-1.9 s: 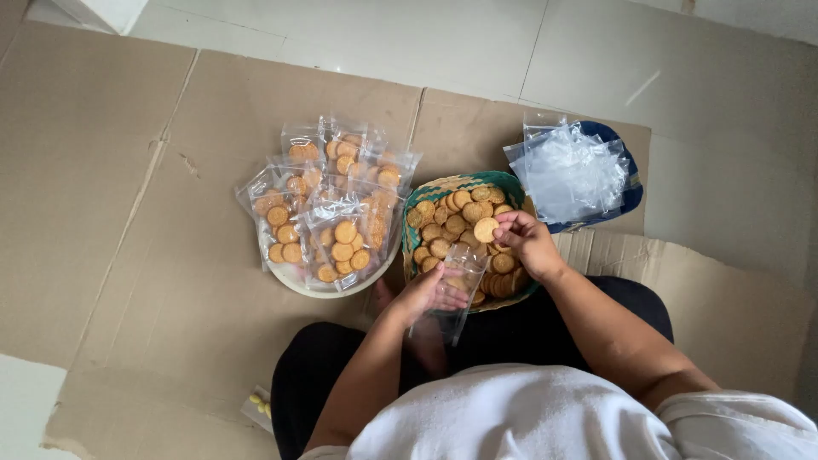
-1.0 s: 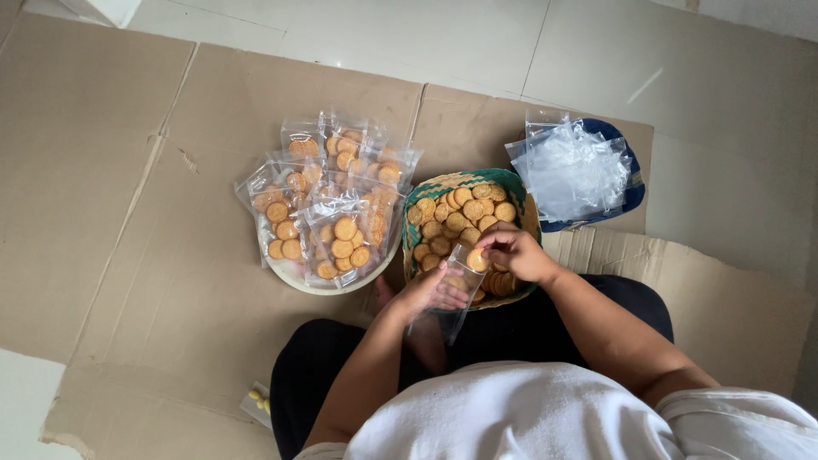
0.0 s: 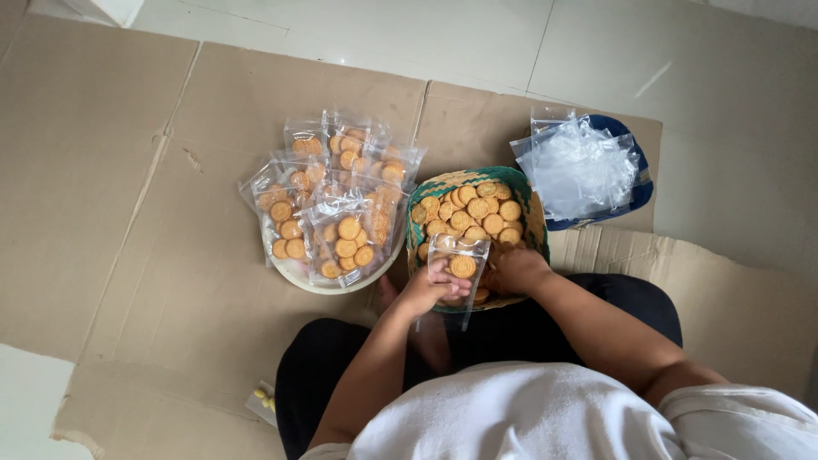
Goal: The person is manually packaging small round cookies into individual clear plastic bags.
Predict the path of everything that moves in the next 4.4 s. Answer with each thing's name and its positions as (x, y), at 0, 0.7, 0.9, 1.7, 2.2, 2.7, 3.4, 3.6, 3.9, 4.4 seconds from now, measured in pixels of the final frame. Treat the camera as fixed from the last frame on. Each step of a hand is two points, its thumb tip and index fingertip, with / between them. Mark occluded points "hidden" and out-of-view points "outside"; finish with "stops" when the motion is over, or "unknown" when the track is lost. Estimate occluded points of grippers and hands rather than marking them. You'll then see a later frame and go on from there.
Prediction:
small round cookie: hidden hidden hidden (496, 218) (491, 221) (477, 238) (481, 235) (477, 239) (478, 241) (482, 235)
left hand: (455, 287)/(457, 263) (455, 284)/(456, 261) (455, 284)/(457, 261) (457, 287)/(459, 268) (458, 288)/(460, 269) (459, 286)/(461, 266) (462, 285)/(461, 269) (463, 283)/(460, 272) (462, 281)/(457, 277) (460, 270)/(453, 271)
right hand: (485, 278)/(496, 263) (498, 274)/(500, 267) (493, 274)/(495, 272) (507, 216)/(509, 215) (498, 223)/(502, 210) (485, 242)/(488, 227) (489, 237)/(492, 224) (486, 240)/(488, 227) (487, 244)/(489, 231) (492, 233)/(492, 218)

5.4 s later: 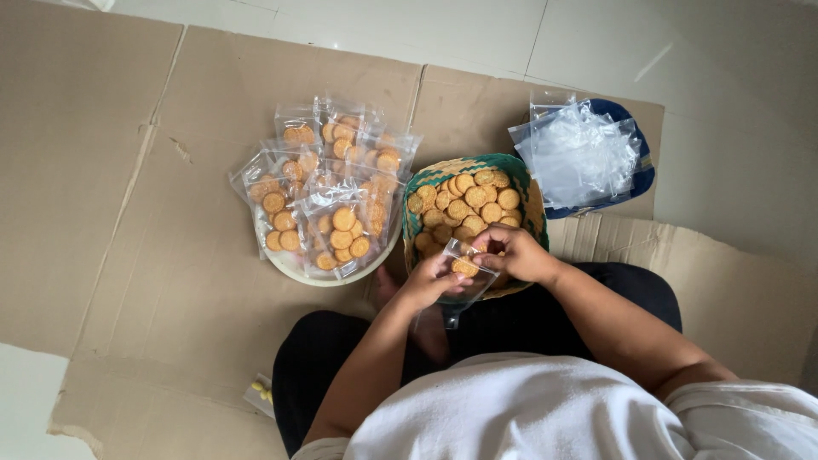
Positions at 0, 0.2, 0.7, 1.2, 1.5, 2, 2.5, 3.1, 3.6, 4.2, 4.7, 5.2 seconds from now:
clear plastic bag: (463, 279) (461, 280) (461, 294) (460, 280) (460, 284) (458, 284) (461, 287) (461, 294) (470, 294) (473, 293) (464, 290) (461, 301)
small round cookie: (464, 268) (467, 266) (467, 260) (462, 255) (457, 254) (461, 255) (459, 261) (459, 276) (477, 287) (477, 290) (470, 288) (470, 302)
left hand: (463, 275)/(463, 255) (465, 271)/(462, 252) (432, 239)/(483, 259) (424, 235)/(476, 244) (433, 238)/(471, 237) (434, 237)/(470, 243) (433, 239)/(473, 239) (442, 245)/(480, 253) (449, 252)/(494, 268) (464, 254)/(501, 271) (434, 236)/(479, 244) (454, 247)/(484, 247)
right hand: (477, 266)/(476, 253) (476, 257)/(478, 249) (477, 247)/(479, 245) (470, 249)/(478, 228) (469, 254)/(472, 231) (467, 253)/(472, 226) (468, 256)/(476, 228) (469, 274)/(468, 234) (474, 276)/(457, 227) (467, 275)/(451, 216) (476, 250)/(472, 210) (482, 232)/(481, 216)

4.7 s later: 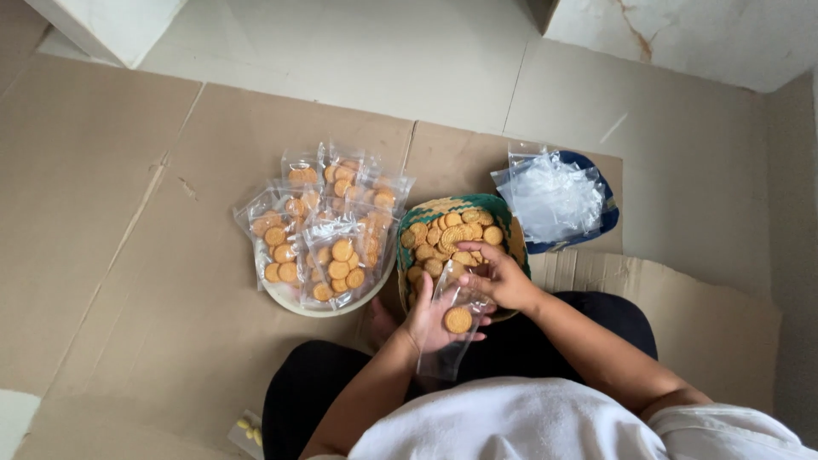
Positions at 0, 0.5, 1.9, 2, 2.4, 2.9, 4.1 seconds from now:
clear plastic bag: (452, 321) (449, 332) (451, 270) (449, 272) (448, 275) (453, 281) (448, 283)
small round cookie: (458, 319) (458, 333) (442, 270) (441, 267) (451, 275) (449, 275) (435, 276)
small round cookie: hidden hidden (460, 280) (453, 285) (447, 283) (452, 285) (441, 291)
left hand: (423, 269)/(465, 278) (442, 280)/(470, 280) (442, 288)/(436, 283) (437, 284)/(434, 282) (432, 281)/(432, 272) (432, 283)/(434, 277) (438, 293)/(429, 276)
right hand: (463, 282)/(459, 245) (469, 265)/(467, 251) (482, 288)/(479, 269) (481, 295)/(476, 282) (479, 294)/(474, 282) (481, 295)/(471, 289) (475, 299)/(456, 283)

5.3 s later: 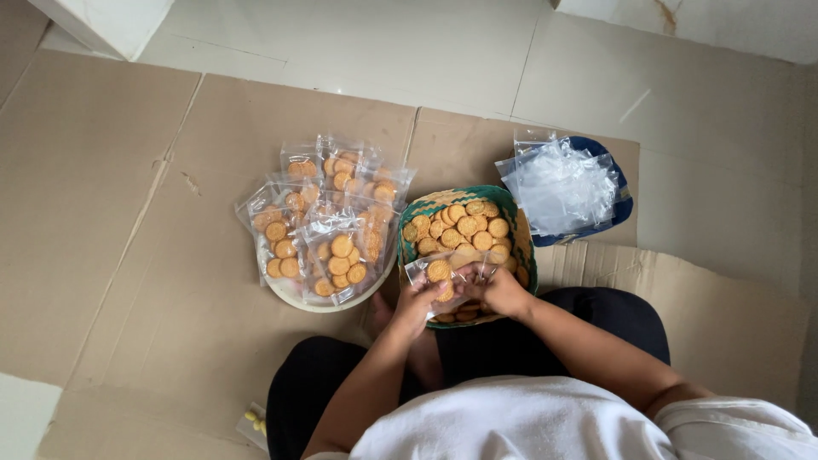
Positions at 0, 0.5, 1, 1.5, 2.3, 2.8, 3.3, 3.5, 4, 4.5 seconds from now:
clear plastic bag: (452, 277) (451, 277) (424, 246) (426, 246) (422, 247) (432, 251) (436, 256) (435, 257) (438, 260) (445, 270)
small round cookie: (438, 271) (433, 269) (401, 252) (405, 254) (401, 253) (411, 257) (416, 261) (413, 260) (420, 264) (426, 267)
small round cookie: (444, 291) (439, 288) (414, 269) (418, 270) (414, 270) (422, 275) (426, 279) (423, 279) (427, 280) hidden
small round cookie: hidden hidden hidden hidden (486, 270) (493, 230) (485, 240) (451, 256) (448, 269) (449, 281)
left hand: (446, 281)/(439, 268) (441, 279)/(439, 272) (410, 259)/(405, 254) (414, 260)/(405, 259) (410, 260)/(403, 258) (420, 267)/(414, 262) (426, 272)/(420, 265) (423, 269)/(417, 261) (428, 276)/(423, 265) (433, 281)/(429, 267)
right hand: (461, 291)/(455, 275) (468, 272)/(464, 278) (489, 244)/(488, 242) (476, 316)/(484, 296) (482, 269)/(477, 261) (502, 233)/(507, 220) (495, 241)/(497, 228) (488, 250)/(480, 238) (478, 268)/(474, 250) (474, 285)/(462, 270)

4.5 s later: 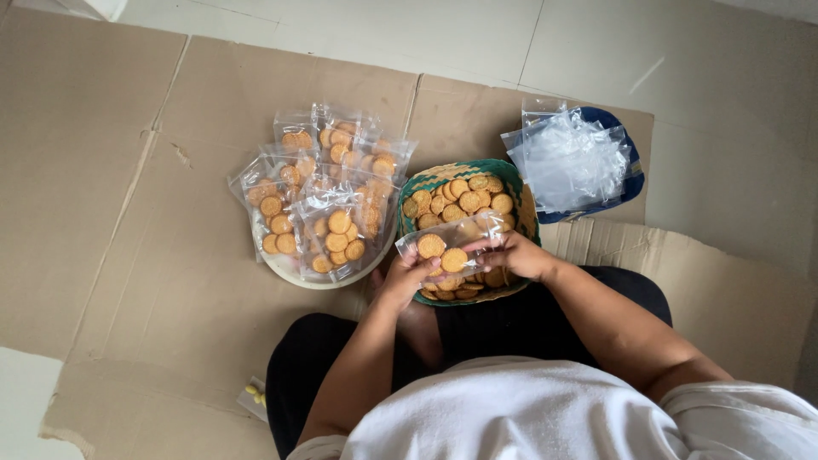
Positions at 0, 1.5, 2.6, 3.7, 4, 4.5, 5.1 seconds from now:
clear plastic bag: (450, 248) (442, 232) (438, 235) (439, 230) (439, 234) (437, 232) (447, 246)
small round cookie: (431, 245) (419, 237) (416, 239) (416, 237) (417, 239) (415, 236) (429, 244)
small round cookie: (454, 259) (445, 240) (443, 243) (444, 239) (444, 241) (442, 237) (456, 253)
small round cookie: hidden hidden (494, 210) (462, 221) (462, 224) (452, 220) (456, 243)
left hand: (437, 260)/(433, 245) (431, 249)/(423, 237) (428, 250)/(420, 242) (427, 245)/(419, 234) (430, 251)/(420, 236) (427, 249)/(417, 233) (444, 261)/(434, 246)
right hand: (480, 263)/(467, 248) (499, 246)/(501, 236) (501, 211)/(509, 199) (485, 234)/(484, 207) (476, 248)/(474, 215) (481, 242)/(481, 212) (471, 261)/(468, 231)

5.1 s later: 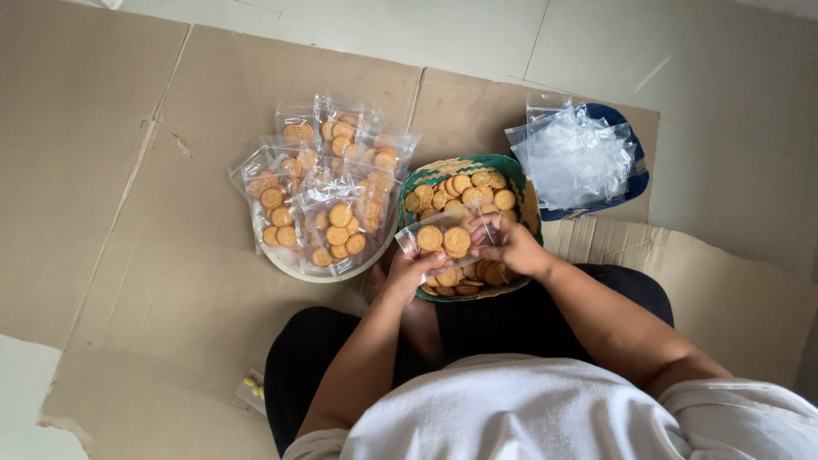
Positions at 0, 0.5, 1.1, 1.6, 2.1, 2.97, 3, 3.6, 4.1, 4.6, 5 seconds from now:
clear plastic bag: (447, 240) (448, 247) (447, 242) (447, 246) (446, 245) (459, 296) (459, 294) (410, 224) (433, 239) (451, 261) (452, 265)
small round cookie: (429, 238) (430, 243) (431, 239) (430, 242) (428, 241) (459, 323) (458, 320) (421, 256) (430, 274) (439, 292) (438, 294)
small round cookie: hidden hidden hidden hidden hidden (449, 310) (447, 308) (409, 254) (420, 268) (430, 282) (430, 286)
small round cookie: (456, 248) (453, 252) (456, 252) (451, 251) (454, 255) (473, 300) (472, 297) hidden hidden hidden hidden
small round cookie: (456, 238) (451, 243) (454, 240) (447, 241) (450, 241) (470, 292) (467, 289) (416, 231) (433, 251) (449, 270) (450, 271)
small round cookie: hidden hidden hidden hidden hidden hidden hidden hidden hidden (489, 209) (477, 238)
left hand: (444, 255)/(434, 240) (447, 261)/(435, 241) (444, 258)/(433, 241) (445, 260)/(433, 239) (446, 258)/(433, 243) (470, 300)/(462, 281) (472, 304)/(464, 281) (418, 241)/(404, 219) (429, 257)/(422, 231) (441, 278)/(448, 251) (441, 283)/(453, 253)
right hand: (472, 256)/(469, 225) (473, 265)/(461, 238) (472, 264)/(468, 249) (476, 271)/(460, 242) (472, 263)/(463, 246) (476, 274)/(469, 272) (475, 273)/(468, 272) (485, 243)/(478, 235) (467, 278)/(476, 269) (493, 214)/(501, 199) (483, 235)/(482, 228)

